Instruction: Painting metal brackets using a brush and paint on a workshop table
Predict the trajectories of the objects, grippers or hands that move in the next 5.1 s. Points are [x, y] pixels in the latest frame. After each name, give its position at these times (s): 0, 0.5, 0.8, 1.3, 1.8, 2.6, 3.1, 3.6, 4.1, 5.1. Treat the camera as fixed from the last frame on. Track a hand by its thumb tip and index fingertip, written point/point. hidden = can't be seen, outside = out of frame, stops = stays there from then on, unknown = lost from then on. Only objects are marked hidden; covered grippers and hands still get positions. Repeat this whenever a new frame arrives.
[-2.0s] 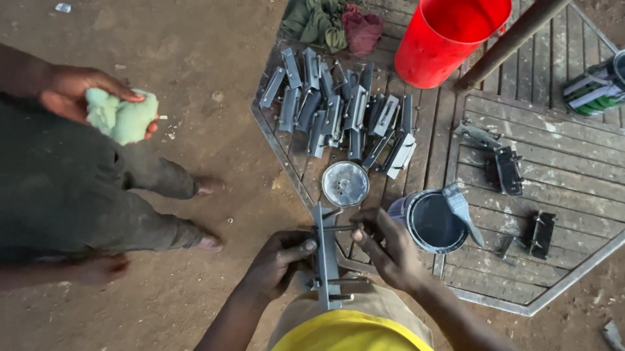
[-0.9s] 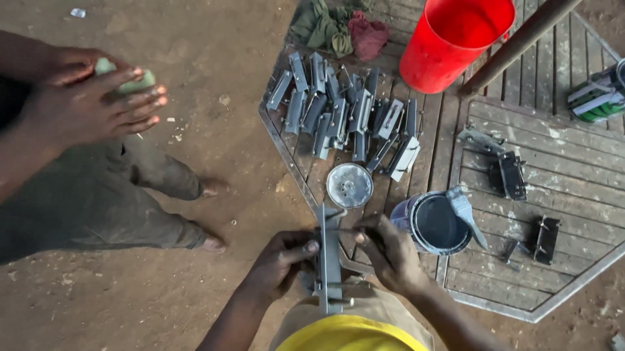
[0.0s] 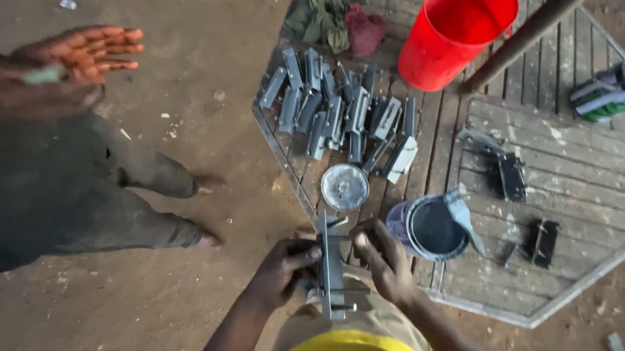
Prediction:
grey painted metal bracket with bolts: [332, 265] [334, 246] [331, 243] [320, 237] [321, 228] [323, 255] [348, 254] [369, 253] [382, 256] [389, 254]
left hand: [323, 253]/[326, 256] [324, 234]/[329, 242] [320, 229]/[324, 237] [310, 229]/[317, 237] [310, 220]/[315, 224] [317, 241]/[319, 240] [343, 240]/[344, 243] [363, 244]/[366, 241] [370, 245]/[374, 242] [368, 238]/[373, 239]
right hand: [358, 237]/[357, 246] [361, 200]/[363, 241] [336, 168]/[333, 164] [337, 161]/[338, 155] [366, 240]/[357, 229] [369, 283]/[362, 270] [396, 286]/[390, 271] [418, 263]/[421, 287] [438, 270]/[414, 285] [447, 287]/[435, 281]

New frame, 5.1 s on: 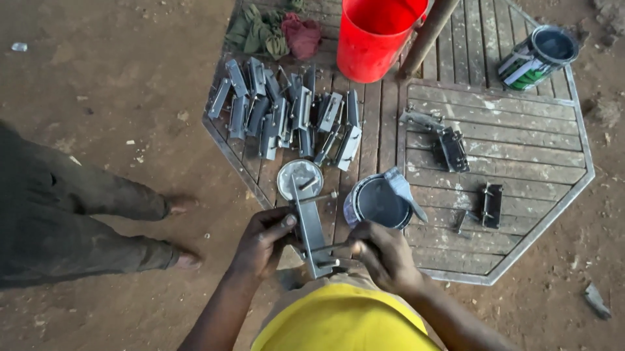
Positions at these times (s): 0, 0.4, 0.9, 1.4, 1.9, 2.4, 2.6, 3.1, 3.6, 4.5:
grey painted metal bracket with bolts: [311, 229] [308, 226] [291, 223] [267, 242] [234, 259] [244, 251] [249, 244] [276, 226] [298, 227] [311, 241]
left hand: [296, 220]/[304, 220] [292, 215]/[301, 214] [277, 214]/[285, 215] [253, 235]/[261, 232] [227, 257]/[234, 254] [237, 247]/[246, 245] [243, 241]/[251, 238] [276, 228]/[277, 219] [298, 227]/[296, 219] [312, 242]/[308, 229]
right hand: [355, 246]/[352, 245] [347, 231]/[355, 257] [330, 243]/[324, 235] [308, 207]/[314, 234] [296, 188]/[302, 186] [300, 190]/[303, 185] [304, 185]/[304, 182] [296, 202]/[295, 190] [317, 199]/[320, 191] [341, 189]/[324, 196]

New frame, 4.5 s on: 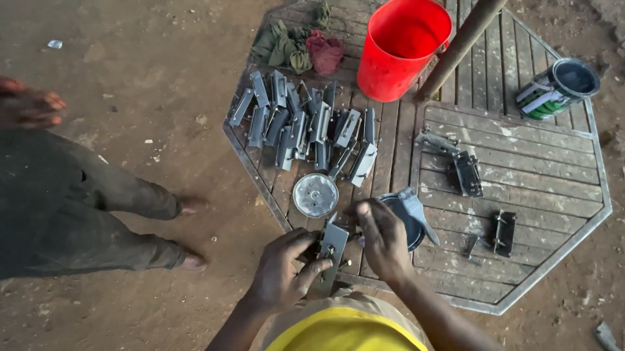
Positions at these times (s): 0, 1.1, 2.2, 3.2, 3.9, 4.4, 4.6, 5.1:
grey painted metal bracket with bolts: [329, 257] [328, 261] [316, 255] [326, 251] [297, 266] [297, 250] [300, 250] [296, 240]
left hand: [331, 259]/[326, 246] [327, 265]/[327, 249] [315, 258]/[318, 246] [325, 256]/[326, 241] [295, 266]/[296, 259] [293, 247]/[295, 245] [295, 249]/[297, 247] [291, 239]/[292, 239]
right hand: [362, 209]/[343, 214] [359, 224]/[364, 232] [338, 239]/[336, 216] [344, 226]/[340, 214] [316, 212]/[313, 203] [322, 201]/[322, 198] [314, 212]/[317, 196] [345, 211]/[340, 208]

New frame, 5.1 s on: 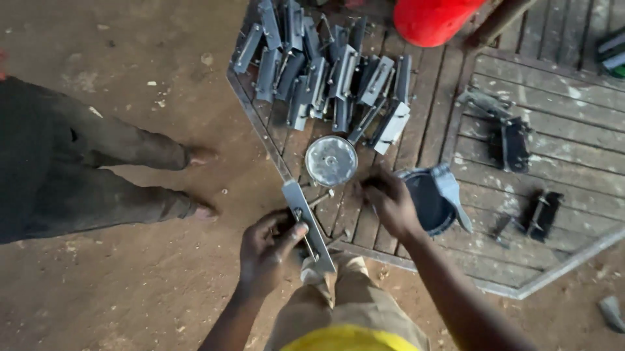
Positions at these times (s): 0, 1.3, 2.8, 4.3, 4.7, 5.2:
grey painted metal bracket with bolts: [309, 227] [357, 247] [453, 213] [412, 178] [416, 185] [418, 186]
left hand: [303, 227]/[304, 224] [359, 254]/[355, 246] [459, 220]/[449, 217] [407, 177]/[405, 176] [412, 181]/[411, 185] [415, 180]/[414, 180]
right hand: [369, 192]/[362, 188] [385, 265]/[380, 277] [463, 228]/[460, 242] [427, 221]/[433, 210] [432, 225]/[431, 237] [429, 227]/[427, 226]

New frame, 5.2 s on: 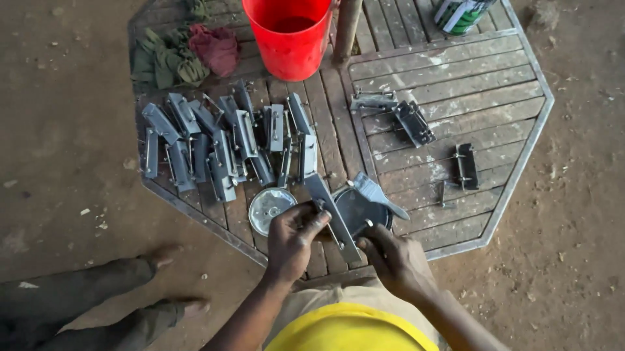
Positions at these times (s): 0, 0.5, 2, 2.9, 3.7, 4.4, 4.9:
grey painted metal bracket with bolts: [332, 217] [270, 148] [259, 136] stops
dark unpainted metal bracket with bolts: [467, 167] [467, 167] [388, 188] [353, 220] [360, 210] [371, 199] [366, 202]
left hand: [326, 215]/[328, 212] [273, 141]/[266, 149] [423, 188]/[417, 183] [382, 230]/[357, 228] [390, 218]/[365, 220] [405, 213]/[377, 212] [399, 208]/[374, 210]
right hand: [361, 244]/[362, 242] [382, 224]/[376, 217] [442, 201]/[422, 199] [397, 236]/[388, 223] [397, 234]/[400, 219] [431, 195]/[397, 209] [408, 213]/[394, 212]

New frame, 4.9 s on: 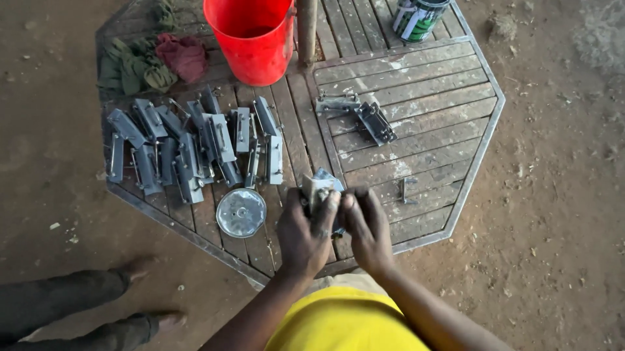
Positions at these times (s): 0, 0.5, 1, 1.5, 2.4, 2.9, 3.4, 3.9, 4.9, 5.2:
dark unpainted metal bracket with bolts: [321, 197] [310, 200] [311, 196] [317, 201] [297, 224] [294, 223] [289, 218] [291, 220] [286, 229] [285, 230]
left hand: [338, 195]/[319, 199] [327, 197]/[311, 205] [326, 191]/[309, 201] [338, 193]/[321, 204] [298, 185]/[304, 203] [291, 184]/[296, 201] [286, 180]/[285, 195] [290, 187]/[295, 207] [281, 199]/[282, 209] [283, 201]/[278, 199]
right hand: [350, 200]/[339, 201] [328, 215]/[331, 210] [353, 193]/[339, 190] [360, 193]/[338, 197] [332, 231]/[327, 230] [346, 240]/[338, 234] [319, 226]/[321, 245] [319, 239]/[321, 234] [320, 247]/[324, 249] [319, 240]/[325, 250]

